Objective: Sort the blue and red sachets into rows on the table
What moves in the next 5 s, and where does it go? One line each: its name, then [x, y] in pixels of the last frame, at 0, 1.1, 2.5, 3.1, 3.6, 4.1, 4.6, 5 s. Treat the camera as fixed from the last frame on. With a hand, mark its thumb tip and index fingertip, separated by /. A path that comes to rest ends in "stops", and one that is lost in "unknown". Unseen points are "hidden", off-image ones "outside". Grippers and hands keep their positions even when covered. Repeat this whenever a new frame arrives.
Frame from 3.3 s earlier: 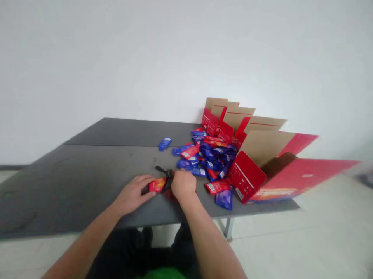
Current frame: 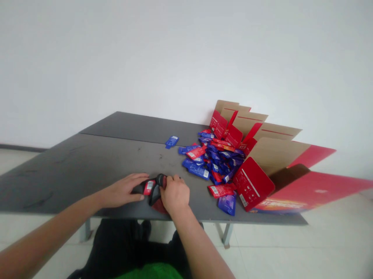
dark red cloth with black trim: [159, 194] [154, 195] [172, 191] [156, 188] [154, 189] [156, 190] [157, 189] [176, 189]
red sachet: [152, 187] hidden [157, 189] [147, 189] [147, 189] [147, 189] [148, 189] [160, 187]
right hand: [163, 186]/[168, 183] [155, 188]/[158, 186] [174, 178]/[175, 181] [162, 179]/[163, 181] [163, 179]/[163, 181] [163, 179]/[164, 182] [164, 178]/[164, 180] [181, 178]/[182, 181]

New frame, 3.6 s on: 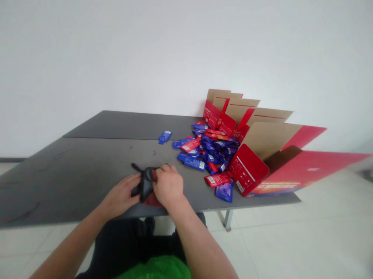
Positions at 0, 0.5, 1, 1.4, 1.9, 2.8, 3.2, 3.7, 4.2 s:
dark red cloth with black trim: [150, 188] [152, 188] [153, 187] [173, 185] [176, 185] [182, 202] stops
red sachet: [143, 188] [143, 188] [143, 188] [156, 185] [157, 184] [159, 182] [166, 179] [170, 170] [164, 171]
left hand: [145, 194]/[149, 180] [144, 193]/[148, 180] [145, 193]/[149, 181] [146, 194]/[148, 179] [147, 193]/[148, 179] [143, 195]/[149, 181] [166, 188]/[169, 175] [169, 176]/[171, 168] [167, 173]/[165, 170]
right hand: [157, 177]/[158, 179] [158, 176]/[160, 179] [159, 175]/[160, 177] [177, 173]/[178, 176] [180, 173]/[181, 175] [190, 193]/[189, 192] [189, 195]/[189, 194] stops

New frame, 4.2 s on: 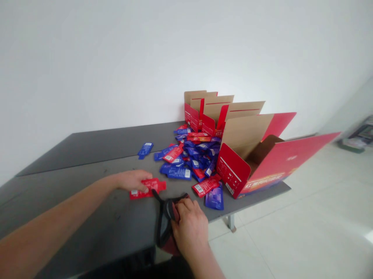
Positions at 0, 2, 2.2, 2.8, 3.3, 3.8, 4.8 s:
dark red cloth with black trim: [168, 226] hidden [170, 213] [170, 222] [110, 234] [140, 221] [134, 224]
red sachet: [147, 188] [156, 161] stops
blue sachet: [146, 150] [150, 148] [143, 150] [125, 206] [96, 237] [117, 225] [115, 225]
left hand: [148, 192]/[146, 188] [147, 152]/[148, 149] [143, 153]/[143, 149] [122, 204]/[119, 205] [118, 215]/[122, 212] [119, 225]/[125, 214] [122, 230]/[127, 217]

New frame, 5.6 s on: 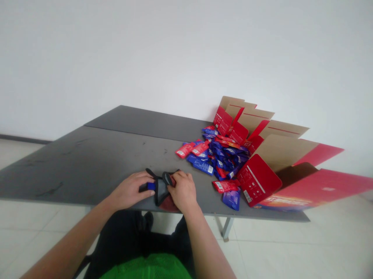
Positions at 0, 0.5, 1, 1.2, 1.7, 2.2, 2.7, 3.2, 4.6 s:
dark red cloth with black trim: [166, 192] [177, 189] [172, 188] [177, 184] [185, 190] [187, 187] [186, 188] [181, 184] [183, 190]
blue sachet: [151, 187] [159, 185] [160, 184] [161, 186] [167, 186] [167, 186] [167, 186] [164, 186] [168, 184]
right hand: [171, 183]/[170, 181] [182, 181]/[180, 182] [176, 178]/[177, 181] [182, 174]/[182, 176] [189, 177]/[189, 180] [189, 175]/[190, 177] [188, 176]/[188, 180] [186, 174]/[186, 177] [186, 179]/[187, 183]

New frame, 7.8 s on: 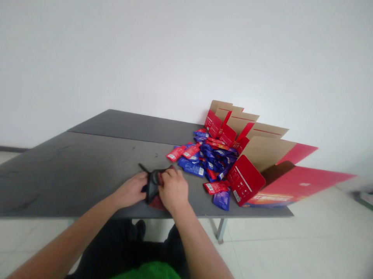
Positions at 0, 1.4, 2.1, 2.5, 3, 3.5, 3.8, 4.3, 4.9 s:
dark red cloth with black trim: [155, 191] [166, 190] [168, 186] [160, 191] [160, 194] [161, 193] [171, 190] [174, 193] [166, 185]
blue sachet: [145, 188] [150, 189] [151, 189] [145, 191] [146, 190] [148, 189] [154, 187] [159, 186] [159, 186]
right hand: [166, 180]/[167, 181] [170, 179]/[171, 180] [169, 179]/[170, 179] [163, 181]/[165, 181] [164, 183]/[165, 183] [165, 182]/[166, 183] [173, 180]/[175, 180] [182, 182]/[184, 184] [183, 177]/[183, 178]

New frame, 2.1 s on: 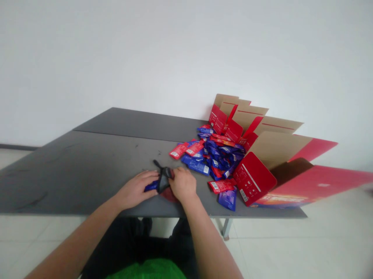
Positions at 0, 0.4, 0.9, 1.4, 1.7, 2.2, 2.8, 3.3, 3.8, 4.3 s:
dark red cloth with black trim: [167, 185] [159, 191] [159, 194] [160, 193] [171, 189] [173, 193] [166, 184] [43, 174] [65, 155] [65, 155]
blue sachet: [153, 186] [147, 188] [148, 187] [150, 187] [156, 185] [161, 184] [161, 184] [165, 182] [158, 188] [158, 183]
left hand: [155, 191]/[161, 178] [155, 190]/[162, 179] [154, 190]/[161, 179] [155, 189]/[161, 178] [156, 191]/[161, 179] [157, 191]/[161, 180] [156, 196]/[161, 180] [153, 196]/[160, 182] [155, 195]/[160, 181] [126, 178]/[132, 170]
right hand: [171, 177]/[172, 177] [164, 179]/[166, 179] [166, 181]/[167, 181] [167, 180]/[168, 180] [175, 177]/[177, 177] [184, 180]/[186, 182] [185, 174]/[186, 176] [80, 172]/[91, 162] [164, 196]/[161, 177] [162, 192]/[163, 179]

